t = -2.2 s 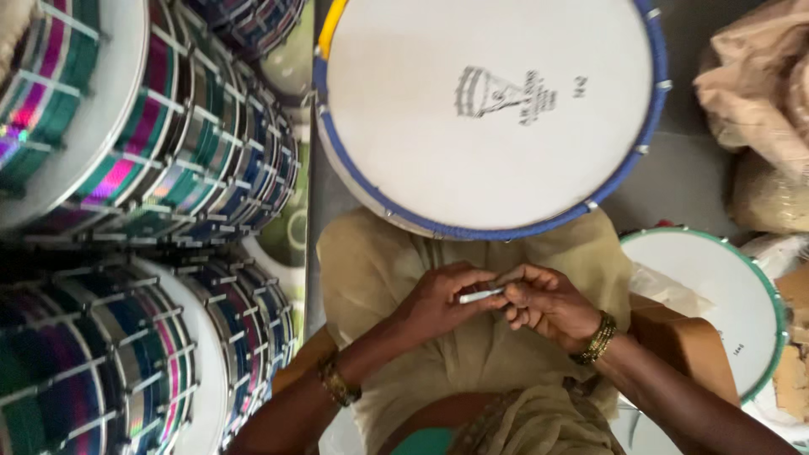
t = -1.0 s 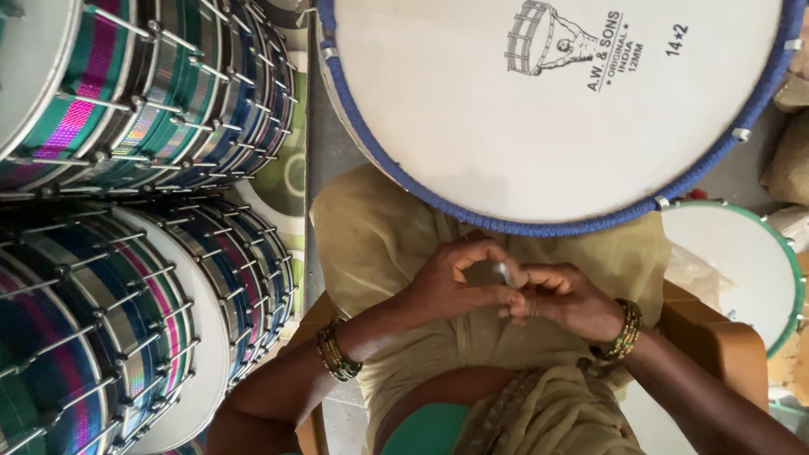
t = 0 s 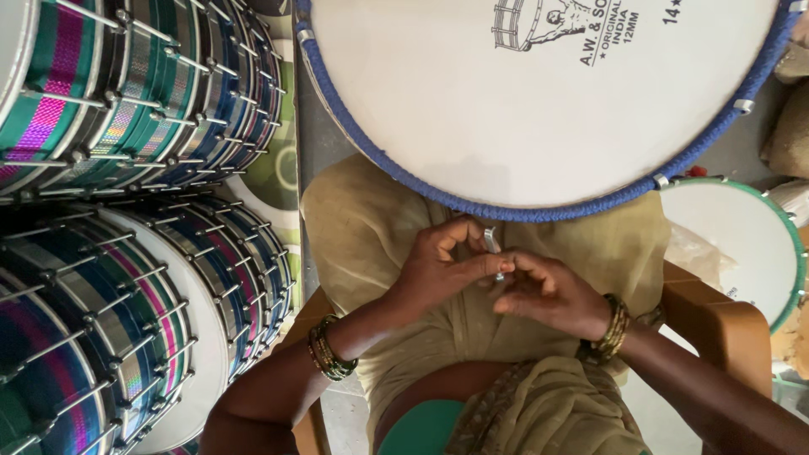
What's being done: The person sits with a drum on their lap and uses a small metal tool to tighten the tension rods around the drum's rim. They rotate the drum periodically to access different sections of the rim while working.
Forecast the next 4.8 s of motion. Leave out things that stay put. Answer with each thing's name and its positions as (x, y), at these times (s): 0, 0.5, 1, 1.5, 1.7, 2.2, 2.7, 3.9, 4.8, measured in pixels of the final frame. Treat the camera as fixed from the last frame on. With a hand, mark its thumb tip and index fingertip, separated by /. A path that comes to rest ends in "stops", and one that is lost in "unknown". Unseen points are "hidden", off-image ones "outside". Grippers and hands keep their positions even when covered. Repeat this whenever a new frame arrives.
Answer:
left hand: (499, 262)/(490, 258) (499, 262)/(484, 256) (504, 264)/(488, 257) (500, 281)/(495, 265) (499, 277)/(489, 262) (510, 288)/(510, 263) (495, 277)/(514, 254) (506, 285)/(498, 260) (504, 275)/(507, 260)
right hand: (499, 304)/(485, 268) (519, 299)/(488, 265) (507, 280)/(490, 274) (513, 300)/(497, 277) (512, 288)/(497, 286) (513, 290)/(501, 289) (518, 286)/(500, 283) (499, 307)/(512, 295) (509, 296)/(508, 281)

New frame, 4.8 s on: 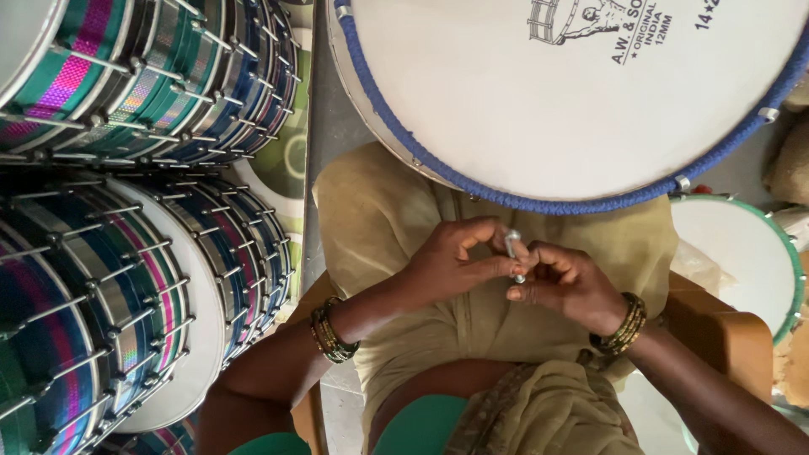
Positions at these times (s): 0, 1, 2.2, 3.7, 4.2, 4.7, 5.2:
white drum with blue rim: (566, 70) (566, 70) (586, 55) (610, 41) (605, 45) (622, 44) (635, 37)
metal hook tension rod: (514, 253) (548, 256) hidden hidden hidden hidden hidden
left hand: (520, 267)/(524, 254) (516, 281)/(513, 262) (585, 225)/(614, 196) (588, 219)/(603, 199) (593, 221)/(606, 196) (586, 217)/(613, 192) (591, 213)/(620, 190)
right hand: (517, 293)/(518, 279) (580, 260)/(585, 247) (586, 217)/(589, 208) (568, 214)/(560, 207) (556, 206)/(544, 204) (558, 204)/(538, 196) (548, 213)/(535, 198)

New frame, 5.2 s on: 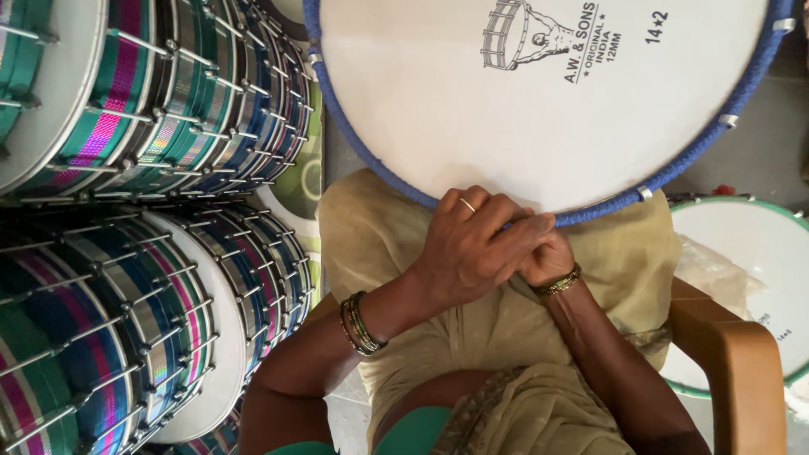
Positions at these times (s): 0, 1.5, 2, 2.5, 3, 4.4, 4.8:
white drum with blue rim: (541, 78) (557, 70) (559, 69) (555, 69) (556, 70) (544, 78) (541, 78)
left hand: (527, 237)/(548, 216) (533, 236)/(554, 214) (533, 237)/(554, 215) (531, 236)/(551, 213) (531, 238)/(551, 215) (545, 243)/(545, 218) (544, 243)/(547, 219)
right hand: (531, 229)/(517, 215) (535, 229)/(519, 216) (526, 225)/(513, 217) (532, 230)/(516, 221) (521, 222)/(511, 230) (590, 194)/(589, 196) (585, 196)/(585, 198)

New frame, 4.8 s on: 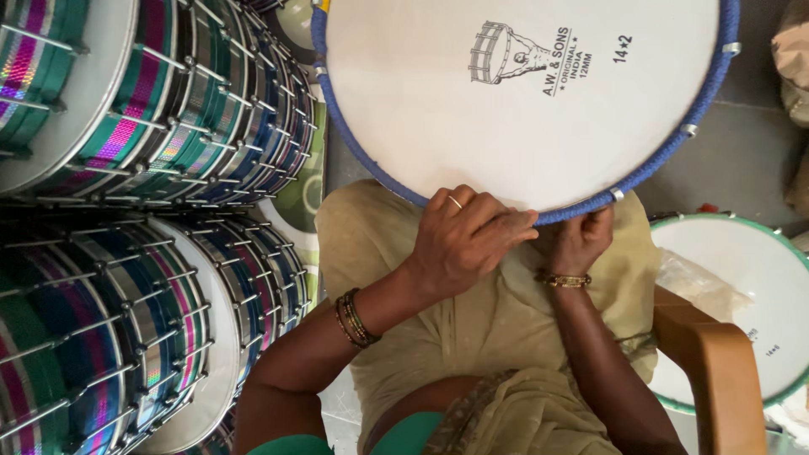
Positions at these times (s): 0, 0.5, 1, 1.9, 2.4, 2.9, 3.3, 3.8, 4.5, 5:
white drum with blue rim: (525, 82) (524, 79) (525, 78) (528, 80) (526, 80) (524, 79) (522, 78) (526, 79) (494, 77) (470, 80)
left hand: (531, 238)/(533, 214) (530, 237)/(531, 211) (522, 234)/(533, 209) (522, 232)/(532, 213) (518, 235)/(530, 215) (518, 231)/(528, 215) (516, 232)/(526, 215) (512, 238)/(526, 215) (506, 245)/(504, 206) (357, 200)/(348, 159)
right hand: (576, 200)/(576, 202) (544, 216)/(550, 220) (509, 230)/(530, 233) (531, 227)/(524, 231) (531, 236)/(519, 226) (532, 236)/(520, 229) (530, 231)/(516, 224) (528, 225)/(519, 233) (510, 212)/(493, 200) (501, 214)/(493, 217)

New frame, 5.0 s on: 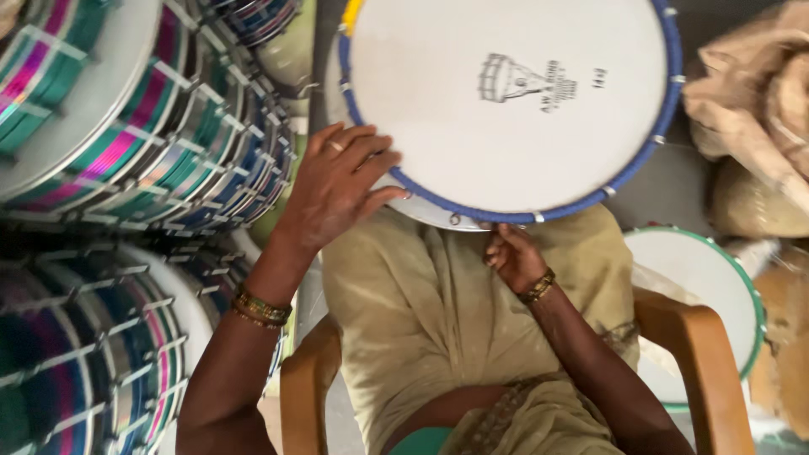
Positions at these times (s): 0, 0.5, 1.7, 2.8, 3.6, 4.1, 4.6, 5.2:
white drum with blue rim: (508, 86) (505, 68) (521, 68) (494, 64) (516, 56) (501, 66) (491, 68) (488, 78)
left hand: (401, 197)/(395, 159) (438, 195)/(427, 165) (500, 213)/(508, 196) (468, 213)/(476, 196) (487, 210)/(495, 194) (482, 212)/(483, 195) (476, 215)/(477, 196) (473, 223)/(476, 206)
right hand: (505, 223)/(497, 227) (536, 256)/(525, 250) (622, 308)/(621, 300) (662, 311)/(659, 293) (613, 292)/(609, 284) (630, 296)/(629, 290) (652, 307)/(657, 303) (672, 294)/(678, 289)

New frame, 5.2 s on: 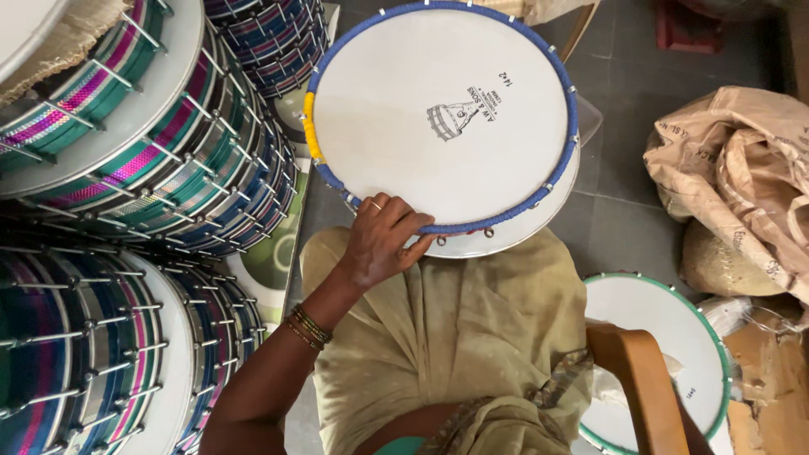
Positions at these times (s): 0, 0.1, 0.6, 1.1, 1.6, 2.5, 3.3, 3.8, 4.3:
metal hook tension rod: hidden hidden (598, 259) (456, 258) (462, 279) (444, 289) (445, 285) (443, 289) (440, 279)
left hand: (428, 236)/(429, 220) (428, 237)/(429, 221) (435, 239)/(438, 221) (447, 263)/(452, 244) (456, 286)/(453, 278) (447, 294)/(456, 280) (447, 294)/(446, 281) (450, 300)/(447, 285) (446, 291)/(440, 274)
right hand: (634, 340)/(640, 335) (650, 336)/(654, 330) (619, 285)/(611, 263) (487, 270)/(470, 258) (474, 286)/(470, 276) (463, 307)/(455, 297) (463, 318)/(453, 308) (460, 325)/(458, 321) (461, 308)/(445, 311)

